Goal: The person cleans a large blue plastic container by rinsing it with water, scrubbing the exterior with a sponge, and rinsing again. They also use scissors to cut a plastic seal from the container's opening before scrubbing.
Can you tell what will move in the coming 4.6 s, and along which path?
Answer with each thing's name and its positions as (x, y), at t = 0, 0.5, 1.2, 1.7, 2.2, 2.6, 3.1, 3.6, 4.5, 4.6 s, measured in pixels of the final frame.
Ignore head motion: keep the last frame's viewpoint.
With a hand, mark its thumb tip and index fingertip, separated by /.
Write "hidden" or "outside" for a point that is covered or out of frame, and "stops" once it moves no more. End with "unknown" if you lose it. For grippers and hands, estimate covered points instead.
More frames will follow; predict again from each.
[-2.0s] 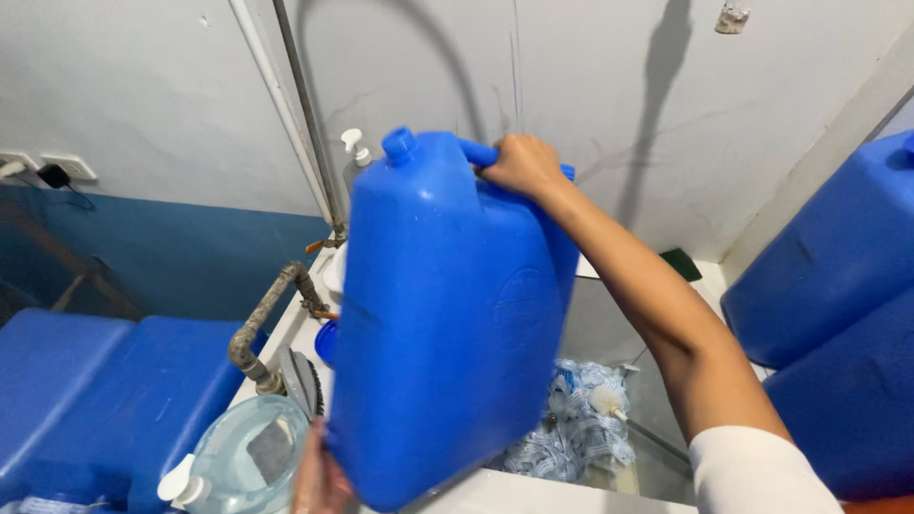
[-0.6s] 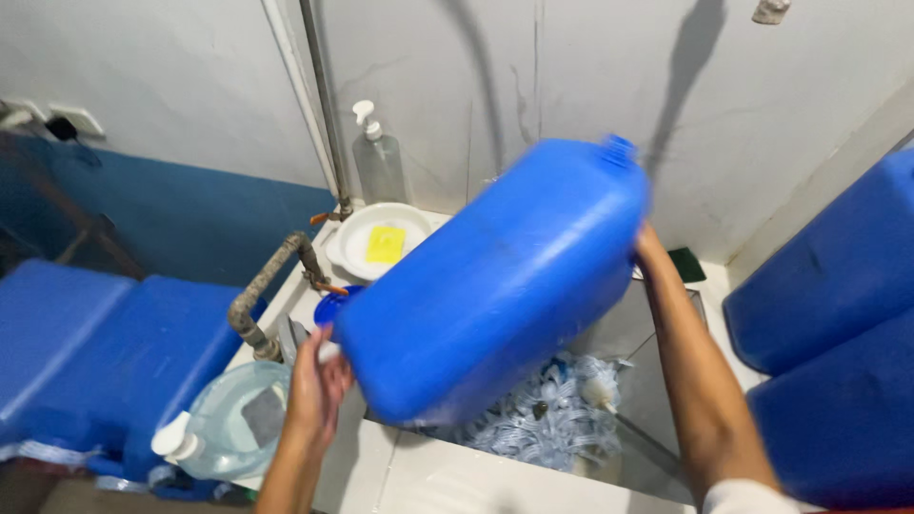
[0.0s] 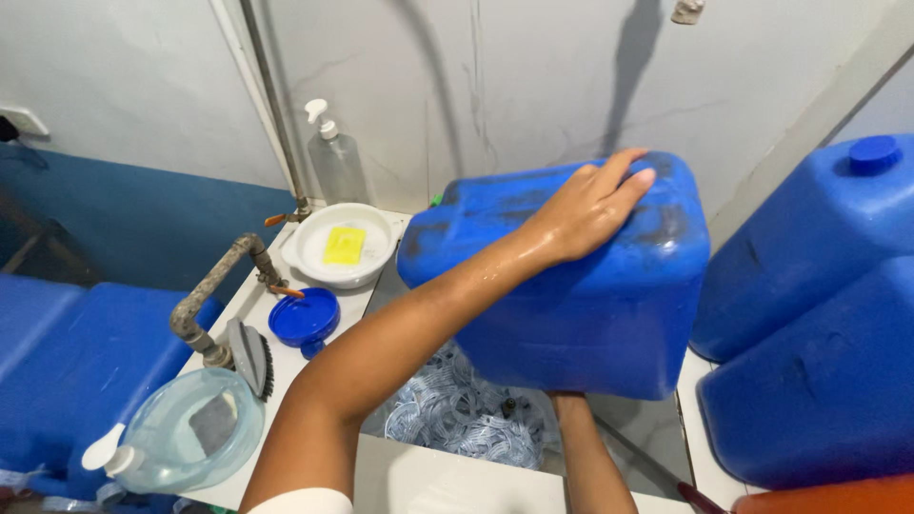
large blue plastic jerrycan: (560, 278) (498, 314) (477, 344) (512, 330) (477, 341) (480, 356) (489, 337) (434, 290) (434, 287) (455, 268)
left hand: (647, 172)/(643, 147) (408, 229)/(392, 225) (450, 307)/(444, 309) (512, 287)/(501, 266) (453, 307)/(439, 304) (450, 304)/(443, 316) (384, 361)/(394, 370) (330, 388)/(360, 388) (298, 373)/(327, 378) (274, 319)/(304, 327)
right hand: (553, 325)/(545, 328) (572, 292)/(603, 280) (483, 248)/(479, 249) (485, 230)/(477, 236) (485, 232)/(484, 240) (472, 257)/(465, 247) (479, 282)/(474, 243) (452, 140)/(471, 125) (490, 163)/(503, 153) (515, 210)/(521, 205)

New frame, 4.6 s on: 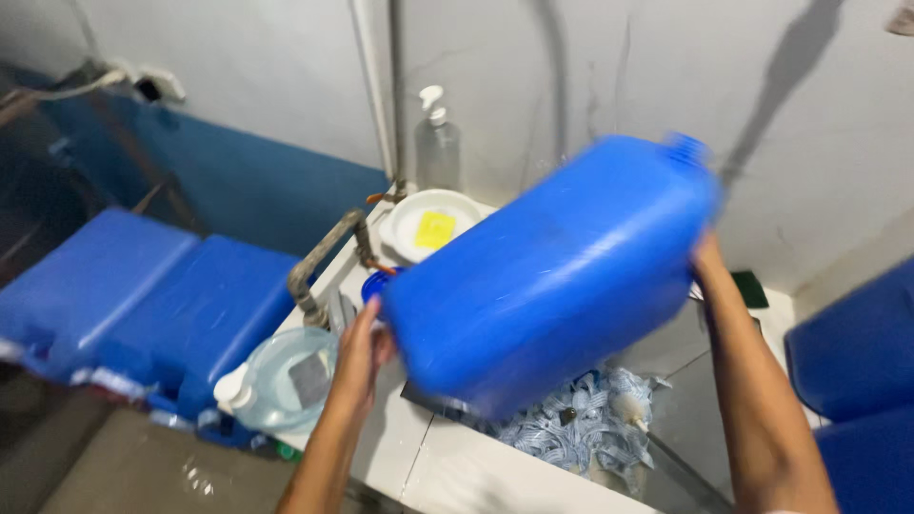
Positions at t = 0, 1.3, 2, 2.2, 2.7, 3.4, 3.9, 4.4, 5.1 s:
large blue plastic jerrycan: (550, 278) (696, 326) (683, 322) (688, 324) (700, 310) (700, 274) (588, 337) (631, 377) (643, 376)
small blue screw cap: (392, 328) (392, 328) (392, 328) (392, 328) (392, 328) (392, 328) (463, 303) (526, 281) (542, 297)
left hand: (380, 301)/(402, 312) (355, 234)/(359, 231) (365, 241)/(350, 231) (372, 243)/(351, 229) (398, 271)/(365, 254) (518, 292)/(486, 266) (385, 321)/(368, 290) (519, 266)/(533, 273) (555, 290)/(555, 295)
right hand: (616, 227)/(621, 223) (594, 356)/(594, 347) (597, 356)/(600, 342) (599, 357)/(600, 341) (601, 345)/(606, 325) (622, 338)/(632, 313) (683, 343)/(696, 320) (648, 359)/(655, 323) (640, 355)/(650, 332)

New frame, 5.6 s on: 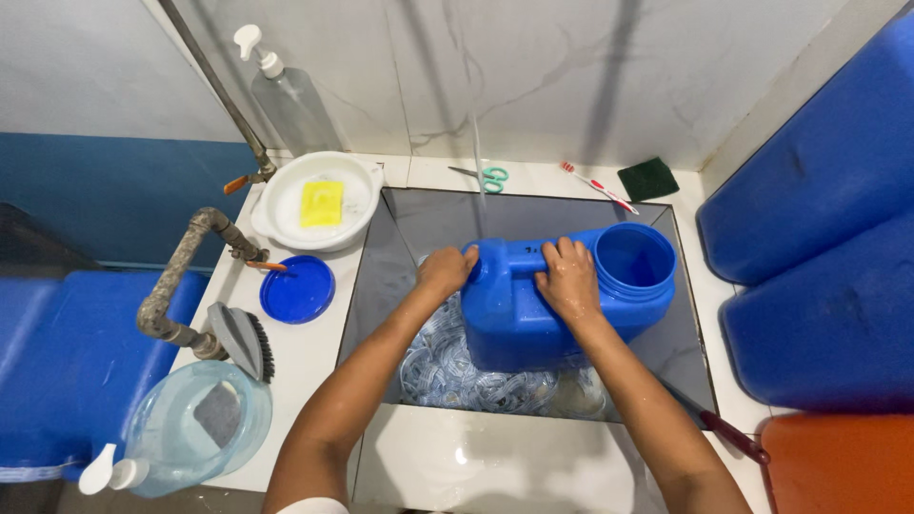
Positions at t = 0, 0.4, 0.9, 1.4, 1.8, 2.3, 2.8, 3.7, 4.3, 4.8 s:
large blue plastic jerrycan: (557, 300) (561, 305) (563, 297) (567, 310) (559, 355) (559, 355) (559, 355) (559, 355) (518, 321) (517, 314)
small blue screw cap: (473, 257) (483, 270) (486, 265) (488, 292) (499, 357) (499, 357) (499, 357) (499, 357) (429, 265) (426, 240)
large round blue lid: (297, 288) (297, 288) (297, 288) (297, 288) (293, 285) (401, 258) (479, 214) (476, 187) (467, 160) (462, 157)
left hand: (478, 249)/(457, 268) (487, 275)/(474, 259) (494, 281)/(479, 255) (505, 301)/(487, 285) (343, 280)/(334, 273) (418, 250)/(415, 248) (449, 186)/(466, 187) (494, 268)/(498, 261) (503, 307)/(512, 261) (500, 267)/(494, 240)
right hand: (541, 272)/(545, 252) (546, 275)/(549, 254) (555, 267)/(556, 249) (559, 301)/(561, 279) (603, 356)/(581, 334) (465, 161)/(461, 168) (470, 162)/(463, 170) (491, 221)/(474, 212) (475, 204)/(455, 191) (478, 210)/(460, 192)

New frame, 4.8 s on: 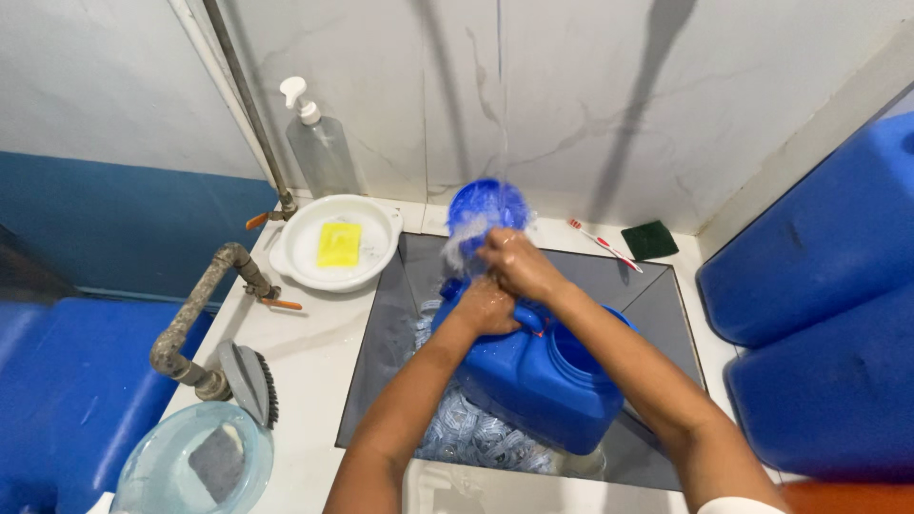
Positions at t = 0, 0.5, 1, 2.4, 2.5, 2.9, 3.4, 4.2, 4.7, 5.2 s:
large blue plastic jerrycan: (536, 368) (534, 360) (539, 354) (554, 362) (554, 353) (557, 352) (571, 345) (559, 361) (547, 353) (492, 354)
small blue screw cap: (451, 290) (449, 304) (446, 319) (480, 334) (487, 349) (491, 332) (513, 348) (484, 309) (463, 301) (442, 294)
large round blue lid: (487, 213) (496, 204) (609, 256) (631, 305) (635, 296) (640, 310) (661, 305) (643, 320) (625, 280) (470, 261)
left hand: (520, 320)/(513, 293) (523, 318)/(519, 285) (517, 322)/(514, 308) (552, 330)/(547, 323) (556, 332)/(551, 322) (564, 327)/(559, 322) (578, 327)/(574, 322) (553, 323)/(551, 315) (569, 336)/(546, 322) (451, 312)/(435, 307)
right hand: (504, 264)/(488, 246) (499, 257)/(487, 235) (630, 230)/(619, 239) (591, 336)/(598, 283) (590, 301)/(624, 267) (603, 304)/(630, 273) (613, 294)/(644, 268) (613, 350)/(597, 305) (570, 263)/(594, 254) (494, 226)/(491, 238)

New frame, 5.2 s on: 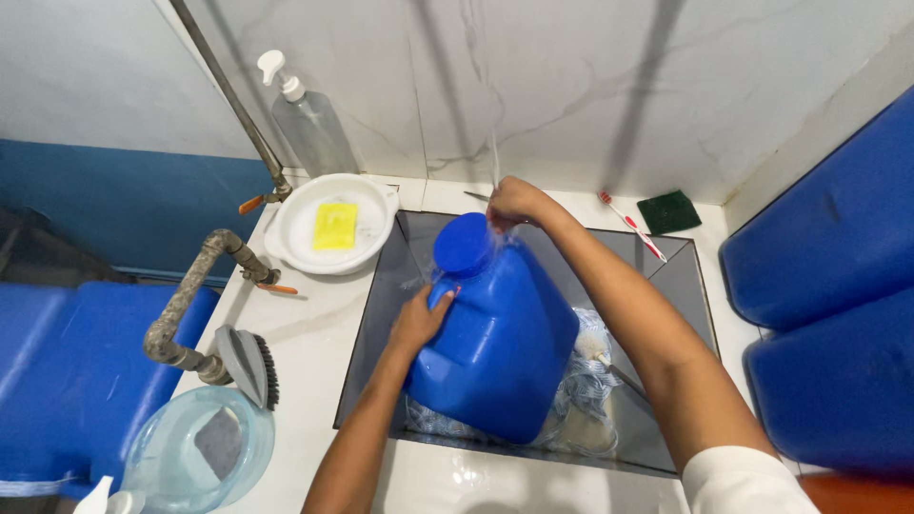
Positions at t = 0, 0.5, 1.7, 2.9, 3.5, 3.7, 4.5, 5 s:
large blue plastic jerrycan: (493, 336) (507, 315) (507, 369) outside outside outside outside outside
large blue jerrycan with sealed lid: (100, 371) (100, 371) (100, 371) (100, 371) (100, 371) (100, 371) (116, 375) (89, 392)
small blue screw cap: (439, 276) (419, 269) hidden hidden outside outside outside outside
large round blue lid: (463, 243) (562, 241) (594, 310) outside outside outside hidden hidden
small cap with plastic seal: hidden hidden hidden hidden (107, 495) (107, 495) (125, 477) (135, 467)
left hand: (450, 293)/(436, 288) (500, 266)/(491, 250) (494, 333)/(496, 314) outside outside outside outside outside
right hand: (495, 204)/(492, 217) (486, 201)/(480, 210) (523, 290)/(525, 276) (227, 436)/(222, 432) outside outside (149, 454)/(148, 433) (100, 451)/(116, 434)

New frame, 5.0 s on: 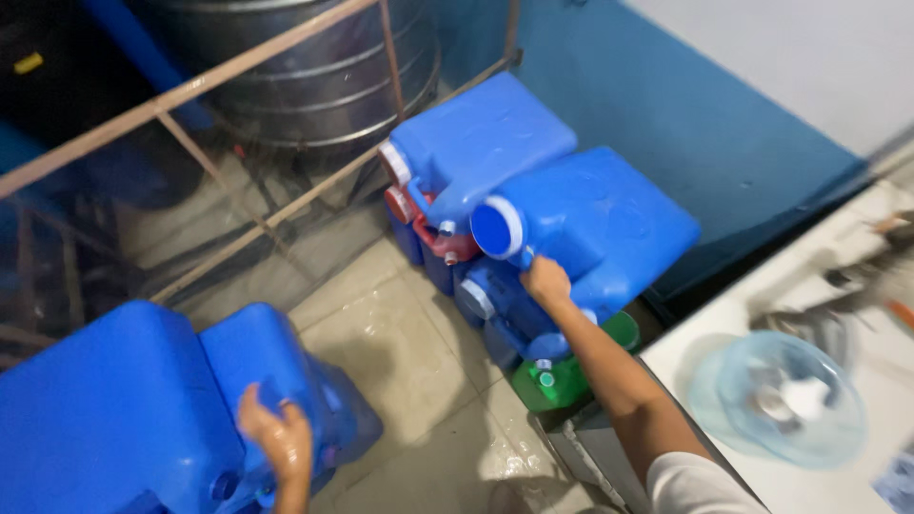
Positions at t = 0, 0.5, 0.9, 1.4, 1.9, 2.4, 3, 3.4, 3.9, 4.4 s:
large blue jerrycan with sealed lid: (593, 236) (604, 232) outside outside outside outside outside stops
small cap with plastic seal: (587, 317) (711, 411) outside outside outside outside outside outside outside outside
left hand: (286, 404)/(252, 388) (450, 386)/(438, 349) (701, 460)/(720, 418) outside outside outside outside outside outside outside
right hand: (524, 272)/(534, 268) (752, 230)/(734, 237) unknown

